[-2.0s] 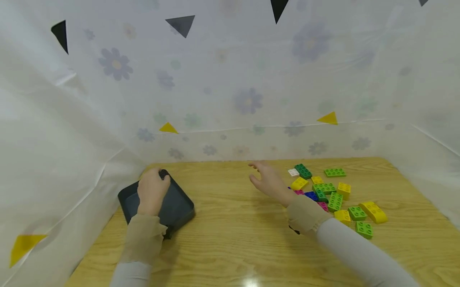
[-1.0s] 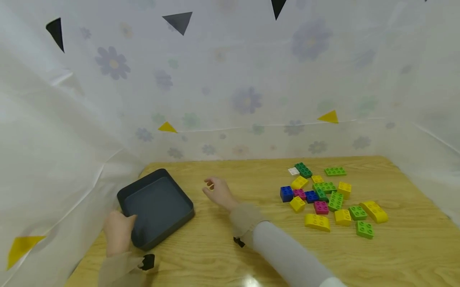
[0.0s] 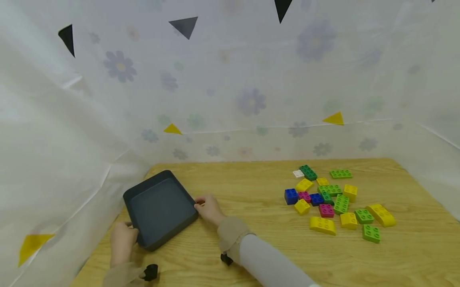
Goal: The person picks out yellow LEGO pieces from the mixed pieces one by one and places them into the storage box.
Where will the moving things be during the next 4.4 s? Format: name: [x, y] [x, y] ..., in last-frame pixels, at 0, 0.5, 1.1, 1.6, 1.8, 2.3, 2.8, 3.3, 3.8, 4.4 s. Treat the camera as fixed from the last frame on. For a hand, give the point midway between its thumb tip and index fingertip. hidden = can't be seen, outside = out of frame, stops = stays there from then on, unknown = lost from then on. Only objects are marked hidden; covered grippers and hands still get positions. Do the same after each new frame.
dark gray storage tray: [161, 209] [162, 209] [167, 209] [177, 207] [182, 207] [192, 206] [205, 205] [216, 205] [228, 205] [239, 206]
left hand: [134, 228] [136, 228] [140, 227] [150, 223] [154, 222] [164, 219] [177, 216] [188, 214] [201, 212] [211, 213]
right hand: [196, 204] [198, 205] [203, 208] [212, 210] [216, 211] [225, 216] [237, 220] [249, 224] [262, 227] [274, 232]

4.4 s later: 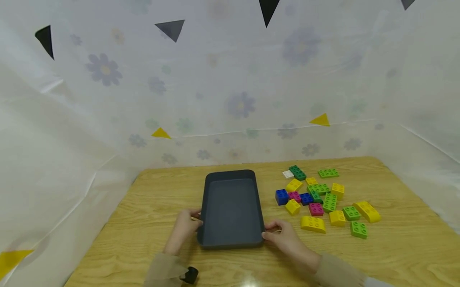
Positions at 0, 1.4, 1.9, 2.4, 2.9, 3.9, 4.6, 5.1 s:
dark gray storage tray: [231, 209] [243, 213] stops
small yellow square brick: [293, 206] [293, 206] [293, 206] [293, 206] [293, 206] [290, 205] [291, 205] [290, 197]
left hand: [203, 217] [215, 220] stops
right hand: [266, 233] [280, 241] [280, 239] [284, 205] [289, 201] [295, 204] [294, 207] [293, 198]

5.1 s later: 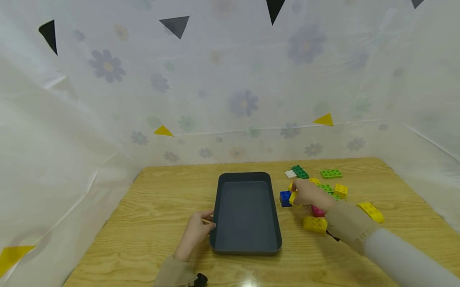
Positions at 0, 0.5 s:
small yellow square brick: [293, 198] [272, 181]
right hand: [296, 198] [274, 180]

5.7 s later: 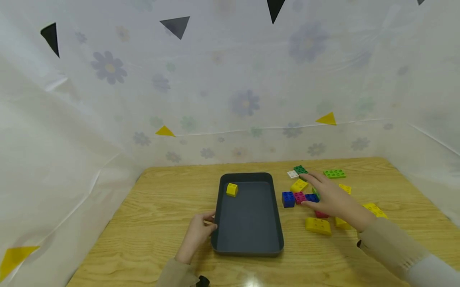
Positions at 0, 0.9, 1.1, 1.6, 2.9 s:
long rounded yellow brick: [318, 226] [314, 224] [314, 224] [310, 217] [253, 167]
right hand: [304, 190] [313, 227] [314, 227] [310, 220] [254, 168]

